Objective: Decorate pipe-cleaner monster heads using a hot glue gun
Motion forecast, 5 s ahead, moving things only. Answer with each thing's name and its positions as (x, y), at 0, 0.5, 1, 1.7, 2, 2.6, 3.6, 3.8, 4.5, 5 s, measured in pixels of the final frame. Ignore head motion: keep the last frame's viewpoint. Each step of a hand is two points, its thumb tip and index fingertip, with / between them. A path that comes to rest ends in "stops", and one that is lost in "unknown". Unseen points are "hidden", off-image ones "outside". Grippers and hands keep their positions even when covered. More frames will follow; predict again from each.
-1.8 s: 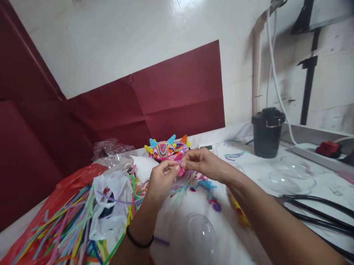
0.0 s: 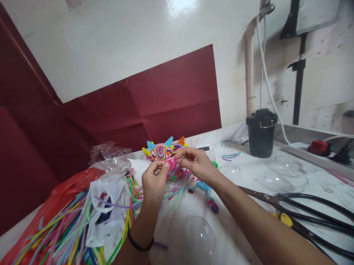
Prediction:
right hand: (176, 161)/(176, 160) (174, 164)/(173, 168) (174, 165)/(174, 170) (174, 163)/(173, 165) (174, 165)/(174, 169) (177, 166)/(173, 167) (175, 165)/(173, 167) (175, 166)/(175, 169) (177, 166)/(175, 168) (183, 156)/(183, 159)

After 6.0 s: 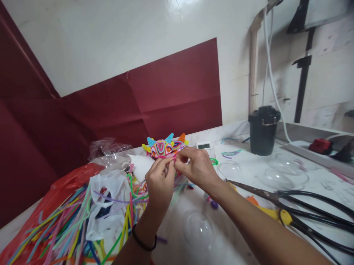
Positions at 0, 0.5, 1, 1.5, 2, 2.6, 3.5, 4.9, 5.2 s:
pink pipe-cleaner coil: (174, 158) (173, 160) (176, 163) (175, 161) (175, 161) (175, 162) (175, 163) (180, 164) (177, 162)
right hand: (179, 161)/(179, 165) (185, 152)/(186, 157) (180, 158)/(176, 160) (179, 154)/(180, 160) (181, 159)/(176, 160) (179, 162)/(180, 166) (175, 163)/(180, 167) (185, 170)/(187, 169) (182, 167)/(183, 167)

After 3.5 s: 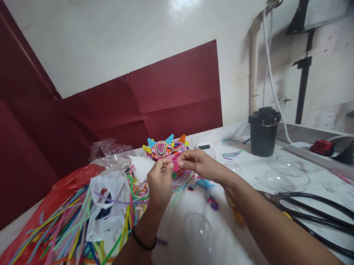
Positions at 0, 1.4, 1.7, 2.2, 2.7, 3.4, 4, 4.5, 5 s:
right hand: (175, 165)/(180, 169) (185, 171)/(187, 171) (182, 168)/(183, 169) (180, 169)/(182, 166) (177, 165)/(179, 164) (179, 167)/(182, 170) (177, 168)/(176, 171) (176, 170)/(179, 169) (177, 164)/(181, 164)

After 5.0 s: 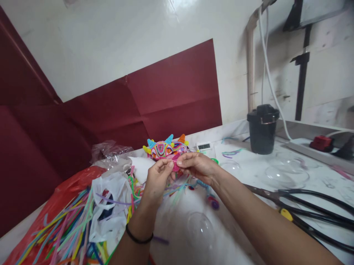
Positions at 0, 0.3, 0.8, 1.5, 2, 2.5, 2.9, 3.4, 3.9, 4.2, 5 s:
left hand: (176, 163)/(175, 166) (176, 162)/(175, 169) (172, 162)/(172, 168) (170, 162)/(172, 167) (170, 162)/(171, 166) (172, 159)/(172, 167) (171, 160)/(171, 167) (174, 161)/(171, 154) (176, 165)/(173, 154) (175, 163)/(173, 155) (178, 168)/(176, 157)
right hand: (176, 164)/(179, 164) (176, 162)/(179, 161) (178, 159)/(177, 159) (175, 160)/(172, 161) (174, 159)/(175, 161) (174, 158)/(176, 160) (173, 159)/(176, 162) (176, 160)/(179, 164) (178, 162)/(179, 165) (175, 161)/(178, 162) (176, 162)/(179, 165)

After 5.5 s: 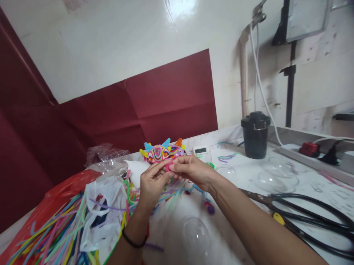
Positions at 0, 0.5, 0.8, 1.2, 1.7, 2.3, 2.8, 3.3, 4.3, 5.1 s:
pink pipe-cleaner coil: (169, 166) (168, 168) (170, 168) (165, 165) (179, 189) (183, 219) (180, 214) (178, 205) (177, 207) (188, 215)
clear plastic dome: (195, 236) (195, 236) (195, 236) (195, 236) (195, 236) (195, 236) (195, 236) (195, 236) (195, 236) (215, 237)
yellow hot glue gun with black cord: (278, 218) (278, 218) (278, 218) (278, 218) (278, 218) (278, 218) (249, 212) (241, 216) (240, 206) (240, 206)
left hand: (173, 172)/(171, 160) (173, 172)/(171, 162) (173, 172)/(172, 162) (168, 169)/(164, 159) (186, 197)/(176, 183) (190, 227)/(183, 213) (186, 218)/(179, 206) (184, 210)/(180, 206) (182, 209)/(179, 207) (192, 219)/(189, 210)
right hand: (168, 168)/(172, 172) (166, 170)/(173, 174) (165, 169)/(173, 174) (171, 154)/(174, 159) (220, 136)/(224, 141) (301, 236)/(286, 233) (287, 217)/(277, 221) (264, 237)/(259, 238) (258, 254)/outside (228, 256)/(217, 225)

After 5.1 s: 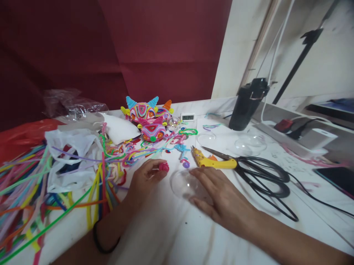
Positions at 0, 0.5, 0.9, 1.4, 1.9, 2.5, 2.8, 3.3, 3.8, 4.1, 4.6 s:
pink pipe-cleaner coil: (164, 167) (169, 176) (172, 179) (177, 189) (183, 192) (184, 191) (183, 194) stops
clear plastic dome: (184, 184) (181, 197) (182, 196) stops
left hand: (167, 170)/(166, 164) (172, 182)/(173, 171) (173, 183)/(177, 174) (179, 195)/(179, 190) (179, 191)/(178, 198) (182, 187)/(181, 193) (182, 191)/(182, 195) (180, 195)/(183, 197) (178, 194)/(185, 193) (176, 194)/(184, 195) (179, 193)/(184, 197)
right hand: (192, 196)/(189, 175) (183, 193)/(181, 176) (189, 186)/(183, 173) (182, 188)/(180, 190) (186, 196)/(183, 195) (187, 191)/(184, 194) (185, 193)/(186, 197) (188, 196)/(186, 197) (189, 196)/(186, 197) (188, 198)/(185, 194) (186, 194)/(189, 202)

